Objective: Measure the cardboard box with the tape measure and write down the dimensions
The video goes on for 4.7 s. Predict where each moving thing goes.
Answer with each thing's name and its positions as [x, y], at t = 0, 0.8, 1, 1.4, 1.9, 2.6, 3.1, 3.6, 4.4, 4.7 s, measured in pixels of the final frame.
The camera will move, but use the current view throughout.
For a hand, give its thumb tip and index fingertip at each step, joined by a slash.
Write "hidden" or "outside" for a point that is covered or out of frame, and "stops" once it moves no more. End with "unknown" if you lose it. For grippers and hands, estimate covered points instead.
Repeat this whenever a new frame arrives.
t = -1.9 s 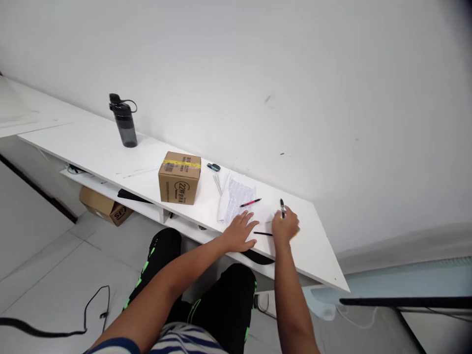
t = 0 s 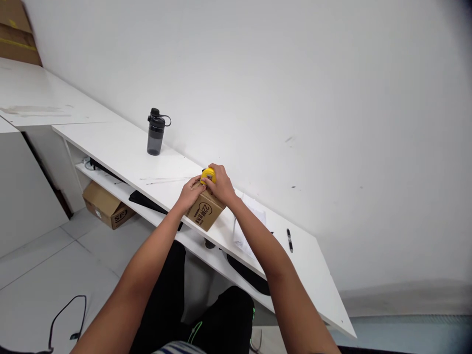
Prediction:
small cardboard box with yellow tape: [206, 207] [210, 210] [216, 213] [210, 208] [209, 210] [211, 208] [208, 201] [210, 206] [191, 205] [199, 207]
yellow tape measure: [208, 176] [215, 181] [210, 178] [222, 176] [226, 184] [236, 200] [227, 168] [231, 174] [200, 181] [195, 180]
left hand: [205, 185]/[203, 176] [211, 189]/[205, 179] [211, 198]/[196, 185] [208, 179]/[202, 167] [207, 183]/[213, 180] [208, 183]/[213, 180] [208, 176]/[210, 172] [208, 180]/[208, 175] [175, 190]/[172, 182] [190, 193]/[182, 180]
right hand: [206, 179]/[207, 168] [213, 185]/[214, 172] [207, 179]/[211, 165] [220, 175]/[228, 163] [219, 188]/[221, 181] [226, 201]/[230, 191] [219, 173]/[221, 165] [227, 176]/[234, 164] [197, 184]/[201, 168] [194, 185]/[189, 171]

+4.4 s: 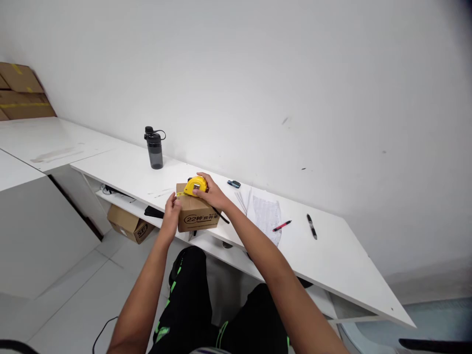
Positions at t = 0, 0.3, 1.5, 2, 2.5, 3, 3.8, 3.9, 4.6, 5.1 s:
small cardboard box with yellow tape: [198, 209] [206, 210] [209, 198] [210, 183] stops
yellow tape measure: [195, 186] [190, 187] [197, 177] [272, 229] [292, 250] [292, 257] stops
red pen: [282, 225] [282, 225] [282, 225] [282, 225] [282, 225] [309, 228] [306, 226] [306, 226] stops
left hand: [176, 199]/[173, 192] [190, 199]/[182, 188] [197, 189]/[191, 180] [249, 211]/[242, 202] [300, 258]/[294, 246] [301, 269]/[300, 253] stops
right hand: [193, 190]/[196, 173] [191, 191]/[184, 179] [202, 184]/[194, 171] [270, 233]/[284, 224] [301, 221]/[294, 214] [298, 216]/[290, 223] [291, 219]/[293, 229] [292, 219]/[294, 229] [292, 220]/[294, 229] [292, 220]/[297, 231]

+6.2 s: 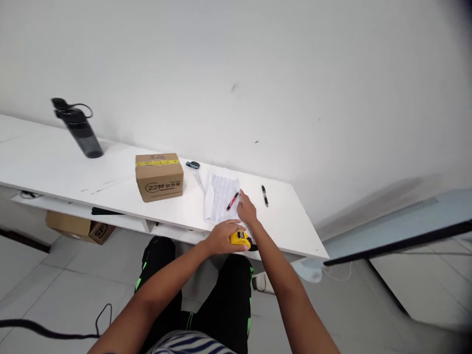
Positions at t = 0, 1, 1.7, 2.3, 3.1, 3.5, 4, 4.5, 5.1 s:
small cardboard box with yellow tape: [159, 177] [161, 182] [173, 206] [172, 201] [166, 202] [168, 205] [171, 198] [169, 204] [172, 193]
yellow tape measure: [240, 239] [207, 215] [142, 181] [202, 188] [161, 168] [151, 173] [200, 201] [146, 172] [180, 174]
red pen: [233, 201] [219, 201] stops
left hand: [247, 251]/[247, 233] [162, 196]/[165, 174] [146, 197]/[137, 185] [145, 195]/[142, 184] [145, 198]/[124, 192] [151, 186]/[152, 175] [153, 186]/[153, 176] [150, 186]/[146, 174] [144, 191]/[134, 190]
right hand: [240, 201]/[241, 189] [197, 222]/[207, 211] [143, 192]/[143, 173] [200, 196]/[204, 182] [155, 174]/[166, 160] [145, 179]/[156, 166] [194, 209]/[206, 194] [144, 179]/[155, 171] [176, 181]/[184, 174]

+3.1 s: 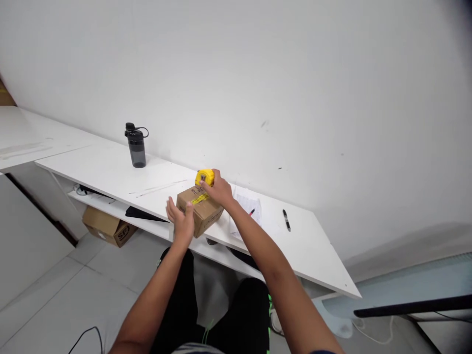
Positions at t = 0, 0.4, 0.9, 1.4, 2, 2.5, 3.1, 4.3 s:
yellow tape measure: [205, 178] [195, 182] [235, 211] [193, 180] [222, 185] [199, 179] [201, 184] [234, 190]
left hand: [190, 201]/[172, 194] [194, 192]/[193, 183] [195, 192]/[194, 185] [194, 192]/[189, 182] [187, 196]/[178, 194] [195, 194]/[183, 183] [195, 194]/[188, 184] [198, 190]/[192, 181]
right hand: [201, 182]/[209, 173] [192, 186]/[199, 176] [230, 217]/[239, 206] [191, 185]/[198, 180] [220, 190]/[224, 185] [198, 186]/[199, 176] [203, 192]/[203, 181] [234, 197]/[234, 187]

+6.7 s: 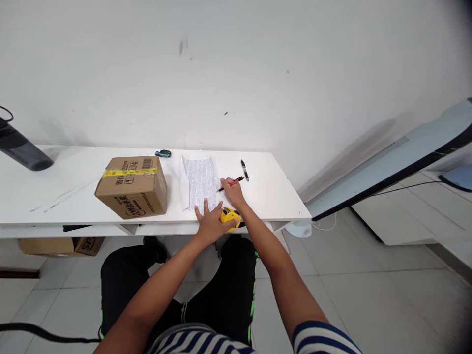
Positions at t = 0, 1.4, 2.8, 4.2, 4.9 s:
small cardboard box with yellow tape: [133, 187] [133, 187] [133, 187] [138, 206] [144, 207]
yellow tape measure: [231, 219] [231, 218] [227, 224] [139, 178] [105, 179]
red pen: [232, 183] [234, 183] [223, 182] [212, 187] [212, 187]
left hand: [239, 220]/[229, 208] [235, 220]/[229, 214] [235, 229]/[229, 220] [103, 194]/[102, 179] [107, 192]/[107, 177]
right hand: [223, 179]/[229, 189] [224, 180]/[230, 189] [220, 183]/[222, 173] [139, 192]/[142, 173] [104, 190]/[104, 165]

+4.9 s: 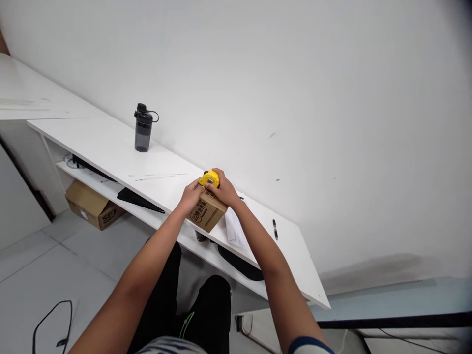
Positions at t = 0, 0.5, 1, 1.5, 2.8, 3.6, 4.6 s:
small cardboard box with yellow tape: [207, 208] [210, 201] [216, 206] [211, 206] [199, 201] [196, 212] [206, 208]
yellow tape measure: [209, 179] [262, 204] [239, 179] [223, 179] [233, 181] [200, 185] [203, 179]
left hand: [204, 187]/[203, 177] [206, 186]/[201, 173] [219, 188]/[207, 169] [209, 180]/[214, 178] [188, 181]/[184, 177] [189, 192]/[188, 182] [198, 191]/[190, 179]
right hand: [208, 185]/[212, 170] [261, 202]/[267, 198] [237, 179]/[245, 173] [220, 181]/[222, 171] [233, 181]/[232, 174] [197, 189]/[196, 174] [201, 185]/[203, 170]

